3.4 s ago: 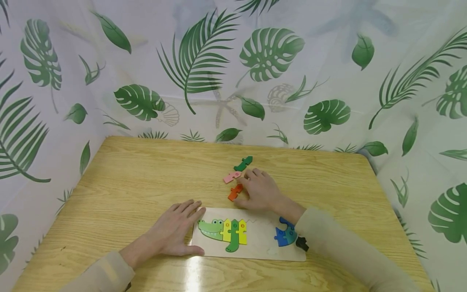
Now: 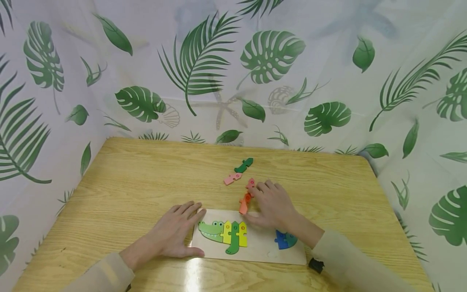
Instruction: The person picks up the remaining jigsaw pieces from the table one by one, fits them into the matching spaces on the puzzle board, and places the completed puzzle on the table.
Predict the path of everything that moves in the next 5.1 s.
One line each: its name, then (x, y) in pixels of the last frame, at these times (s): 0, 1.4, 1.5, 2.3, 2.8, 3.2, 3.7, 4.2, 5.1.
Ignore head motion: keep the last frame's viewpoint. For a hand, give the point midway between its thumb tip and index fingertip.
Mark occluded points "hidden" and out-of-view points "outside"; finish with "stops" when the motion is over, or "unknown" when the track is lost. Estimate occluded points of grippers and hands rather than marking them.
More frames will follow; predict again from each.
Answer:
orange puzzle piece: (245, 204) (252, 228) (253, 229) (252, 233) stops
right hand: (251, 197) (258, 221) (258, 222) (257, 225) stops

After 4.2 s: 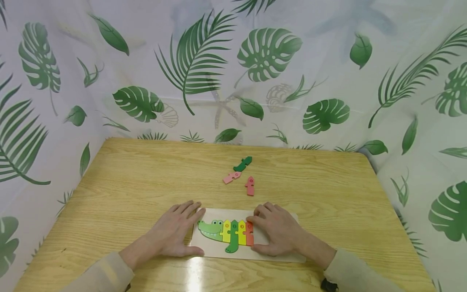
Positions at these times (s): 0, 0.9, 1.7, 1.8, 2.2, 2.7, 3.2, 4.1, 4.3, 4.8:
right hand: (254, 226) (254, 226) (252, 216) (251, 213) (249, 201) (248, 193) (244, 186) (245, 181) (245, 180) (243, 177)

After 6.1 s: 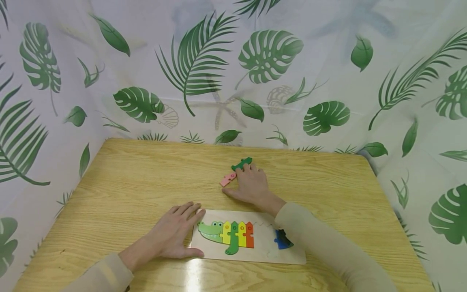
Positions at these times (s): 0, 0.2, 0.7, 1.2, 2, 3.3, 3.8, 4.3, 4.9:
light pink puzzle piece: (228, 179) (227, 179) (223, 181) (221, 183) (224, 184) (237, 190) (241, 192) (250, 202) (256, 215)
right hand: (238, 177) (237, 177) (232, 179) (231, 179) (233, 180) (245, 186) (248, 189) (255, 197) (262, 210)

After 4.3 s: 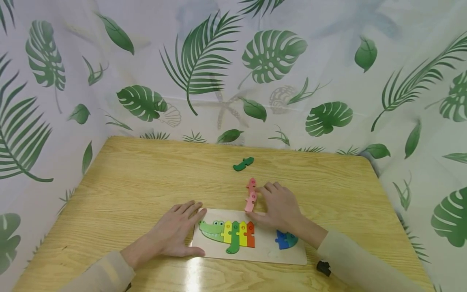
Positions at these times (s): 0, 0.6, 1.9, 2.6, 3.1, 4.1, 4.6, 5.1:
light pink puzzle piece: (251, 202) (257, 215) (261, 232) (259, 235) stops
right hand: (256, 197) (263, 210) (264, 225) (263, 227) (262, 228) (262, 228) (262, 225) (262, 220)

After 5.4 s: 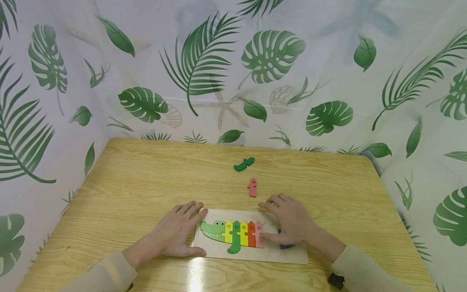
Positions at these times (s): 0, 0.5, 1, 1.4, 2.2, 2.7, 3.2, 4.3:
right hand: (264, 214) (264, 206) (262, 199) (263, 193) (261, 185) (260, 185) stops

